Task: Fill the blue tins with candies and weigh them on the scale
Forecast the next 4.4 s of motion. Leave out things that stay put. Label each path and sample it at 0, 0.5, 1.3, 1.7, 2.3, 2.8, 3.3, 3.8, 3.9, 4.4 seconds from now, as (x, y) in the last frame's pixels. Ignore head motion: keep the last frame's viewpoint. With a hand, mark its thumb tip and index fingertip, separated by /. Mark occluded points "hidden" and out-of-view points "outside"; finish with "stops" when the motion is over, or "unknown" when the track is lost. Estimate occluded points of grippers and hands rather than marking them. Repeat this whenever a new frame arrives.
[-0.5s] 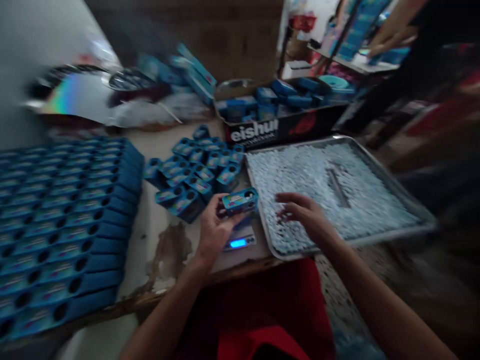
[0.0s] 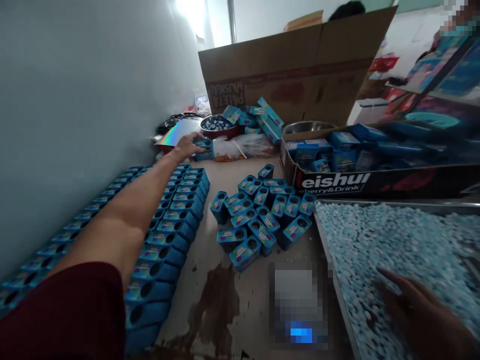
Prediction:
blue candy tin: hidden hidden (296, 285) (304, 295) stops
handful of pale candies: hidden hidden hidden hidden (411, 311) (348, 292) (332, 298) hidden hidden hidden
right hand: (383, 289)/(378, 274) (383, 282)/(381, 266) (357, 285)/(360, 250) (384, 292)/(382, 286) (390, 318)/(393, 308) (339, 308)/(332, 305) (329, 309)/(311, 303) (406, 306)/(399, 281) (403, 315)/(399, 294) (375, 308)/(368, 296)

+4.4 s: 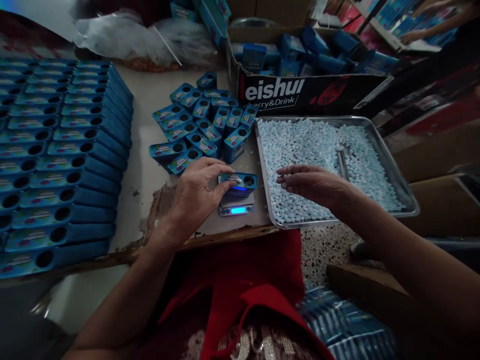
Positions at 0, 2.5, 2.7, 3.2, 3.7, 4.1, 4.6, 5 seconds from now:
blue candy tin: (238, 184) (94, 224) (110, 244) (87, 251) stops
blue candy tin: (236, 142) (236, 142) (236, 142) (236, 142) (236, 142) (236, 142) (236, 142) (234, 190)
handful of pale candies: hidden hidden hidden hidden (293, 177) (259, 177) (251, 175) hidden
left hand: (235, 180)/(235, 174) (49, 223)/(92, 202) (85, 257)/(119, 232) (152, 242)/(158, 230) (203, 218)/(209, 209) (200, 210)/(203, 199) (196, 211)/(197, 198) (214, 191)/(212, 186)
right hand: (282, 177)/(281, 173) (275, 174)/(277, 168) (267, 184)/(267, 182) (287, 188)/(285, 175) (287, 180)/(287, 178) (255, 187)/(249, 189) (235, 192)/(239, 184) (233, 185)/(245, 186)

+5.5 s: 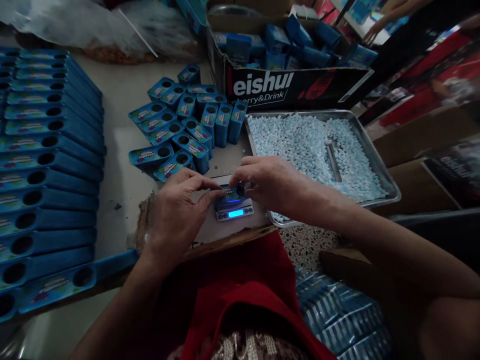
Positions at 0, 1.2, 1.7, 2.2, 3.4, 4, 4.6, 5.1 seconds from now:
blue candy tin: (232, 193) (231, 193) (231, 193) (231, 193) (85, 246) (63, 266) stops
blue candy tin: (174, 167) (174, 167) (174, 167) (174, 167) (198, 175) (237, 187) stops
handful of pale candies: hidden hidden hidden hidden hidden hidden (292, 167) (282, 169)
left hand: (222, 189)/(219, 187) (199, 208)/(193, 196) (202, 212)/(189, 184) (201, 211)/(193, 188) (90, 246)/(101, 227) (144, 256)/(124, 223) (194, 226)/(202, 211) (207, 220)/(207, 202)
right hand: (240, 190)/(232, 192) (291, 195)/(291, 194) (284, 188)/(289, 183) (245, 194)/(246, 191) (212, 175)/(219, 178) (276, 153)/(276, 146) (287, 174)/(285, 172) (276, 179)/(273, 179)

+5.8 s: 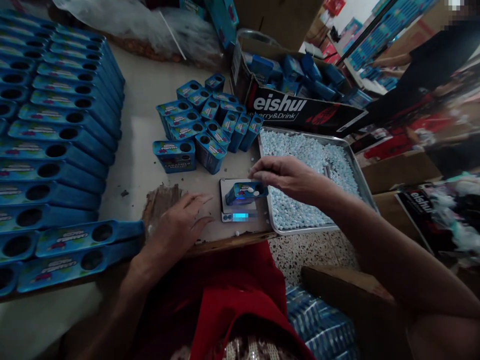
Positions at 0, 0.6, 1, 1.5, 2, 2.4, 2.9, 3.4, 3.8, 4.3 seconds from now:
handful of pale candies: hidden hidden hidden hidden hidden (303, 182) (273, 185) (270, 184) hidden hidden
left hand: (210, 215)/(212, 198) (237, 196)/(231, 190) (259, 187)/(254, 186) (213, 195)/(209, 192) (216, 203)/(215, 191) (221, 206)/(214, 192) (219, 206)/(212, 192) (220, 206)/(214, 190) (217, 202)/(212, 189) (252, 194)/(246, 180)
right hand: (256, 176)/(251, 180) (269, 172)/(266, 168) (288, 184)/(286, 176) (285, 190)/(282, 182) (293, 190)/(298, 190) (295, 180)/(297, 181) (269, 194)/(263, 192) (266, 190)/(260, 189) (299, 169)/(298, 165) (300, 197)/(293, 193)

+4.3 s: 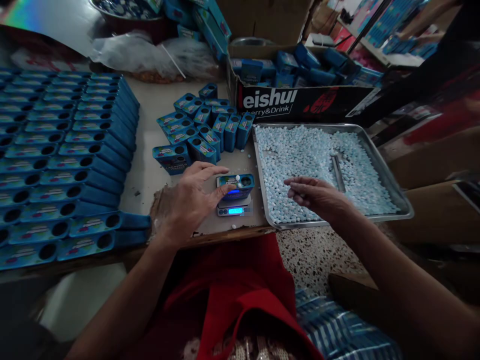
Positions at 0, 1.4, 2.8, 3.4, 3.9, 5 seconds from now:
blue candy tin: (235, 185) (144, 184) hidden (105, 205) stops
handful of pale candies: hidden hidden hidden (305, 173) (267, 160) hidden
left hand: (232, 184)/(228, 172) (143, 190)/(156, 172) unknown
right hand: (289, 186)/(285, 183) (255, 170)/(251, 170) (305, 185)/(315, 179) (297, 178)/(299, 177) (259, 171)/(260, 168) (255, 164)/(244, 163)

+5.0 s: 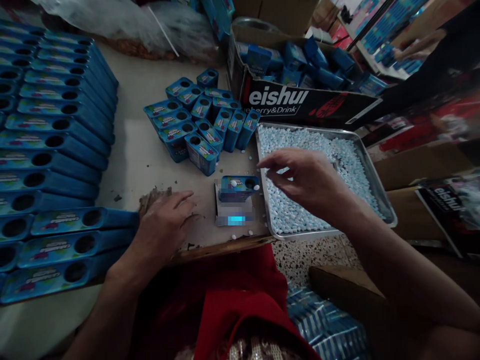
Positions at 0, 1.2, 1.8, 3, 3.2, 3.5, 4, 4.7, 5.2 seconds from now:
left hand: (195, 212)/(201, 199) (253, 173)/(248, 174) (199, 219)/(196, 221) (200, 208)/(198, 206) (200, 211)/(198, 209) (203, 210)/(202, 208) (195, 209)/(196, 206) (206, 218)/(209, 215) (206, 213)/(210, 204)
right hand: (270, 177)/(257, 175) (256, 238)/(256, 244) (238, 238)/(233, 239) (289, 201)/(284, 196) (298, 204)/(297, 204) (285, 190)/(283, 185) (262, 172)/(258, 171) (283, 198)/(278, 195) (290, 192)/(289, 193)

